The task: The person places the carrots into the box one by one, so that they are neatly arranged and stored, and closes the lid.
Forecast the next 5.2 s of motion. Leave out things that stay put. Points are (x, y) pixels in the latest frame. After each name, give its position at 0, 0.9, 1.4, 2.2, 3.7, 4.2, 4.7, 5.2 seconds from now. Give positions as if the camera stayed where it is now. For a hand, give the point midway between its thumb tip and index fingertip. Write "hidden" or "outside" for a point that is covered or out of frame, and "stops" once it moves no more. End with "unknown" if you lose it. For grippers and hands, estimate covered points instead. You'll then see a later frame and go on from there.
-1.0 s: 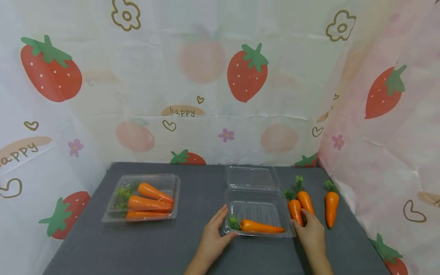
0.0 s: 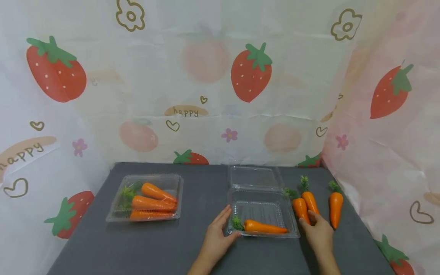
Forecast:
orange toy carrot: (301, 210) (303, 198) (291, 197) (276, 198) (260, 212) (259, 214) (256, 214) (255, 215)
right hand: (296, 209) (298, 197) (288, 194) (274, 195) (257, 207) (255, 208) stops

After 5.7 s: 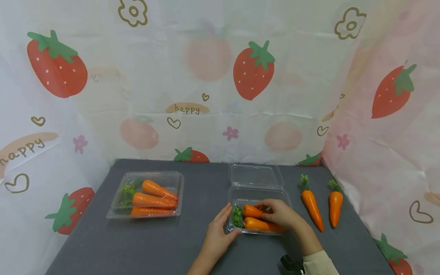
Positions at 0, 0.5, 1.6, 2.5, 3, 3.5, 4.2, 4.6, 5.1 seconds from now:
orange toy carrot: (312, 208) (312, 208) (312, 208) (312, 204) (312, 204) (312, 204) (310, 201) (305, 196) (289, 193)
right hand: (252, 206) (253, 205) (278, 198) (306, 198) (306, 201) (306, 202) (305, 198) (300, 194) (285, 190)

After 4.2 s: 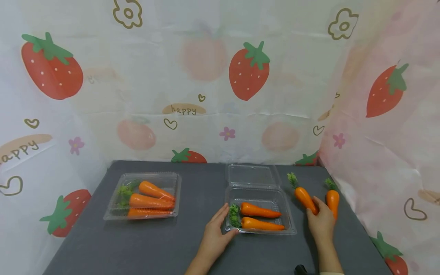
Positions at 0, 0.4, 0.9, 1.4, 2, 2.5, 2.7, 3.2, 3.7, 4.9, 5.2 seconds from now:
orange toy carrot: (306, 200) (301, 195) (285, 191) (272, 193) (260, 197) (256, 198) stops
right hand: (302, 198) (297, 193) (282, 190) (269, 190) (258, 193) (254, 194) (254, 195) (253, 196) (253, 196) (259, 194) (269, 190)

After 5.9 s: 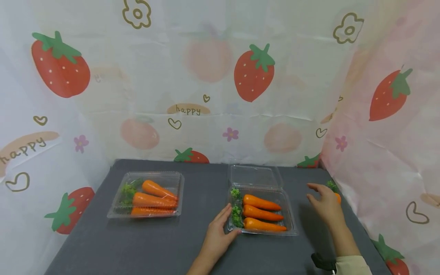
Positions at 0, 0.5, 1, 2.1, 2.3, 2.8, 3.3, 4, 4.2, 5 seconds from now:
orange toy carrot: (338, 199) (338, 199) (334, 209) (334, 209) (334, 209) (334, 205) (328, 203) (308, 188) (301, 188) (273, 191)
right hand: (299, 186) (317, 186) (327, 187) (325, 192) (325, 191) (320, 187) (315, 185) (297, 181) (289, 181) (262, 184)

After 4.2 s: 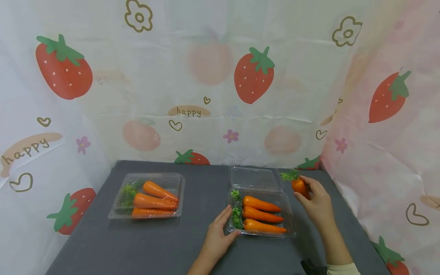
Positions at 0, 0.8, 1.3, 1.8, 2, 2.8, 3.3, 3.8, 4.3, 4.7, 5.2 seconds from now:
orange toy carrot: (300, 189) (272, 192) (263, 194) (259, 197) (258, 199) (255, 202) (255, 202) (257, 203) (263, 205) stops
left hand: (233, 213) (233, 213) (233, 213) (233, 213) (233, 213) (234, 213) (233, 213) (232, 213) (227, 206) (226, 192) (225, 180)
right hand: (289, 182) (262, 186) (253, 187) (249, 191) (248, 193) (246, 196) (246, 196) (251, 194) (266, 190) (276, 185) (279, 183)

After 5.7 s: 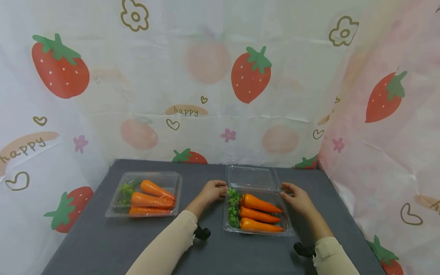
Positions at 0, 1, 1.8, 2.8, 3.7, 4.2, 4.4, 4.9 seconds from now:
left hand: (224, 182) (225, 183) (226, 184) (226, 182) (231, 167) (234, 178) (232, 184) (227, 190)
right hand: (274, 184) (275, 184) (277, 184) (283, 171) (291, 170) (294, 185) (294, 190) (288, 196)

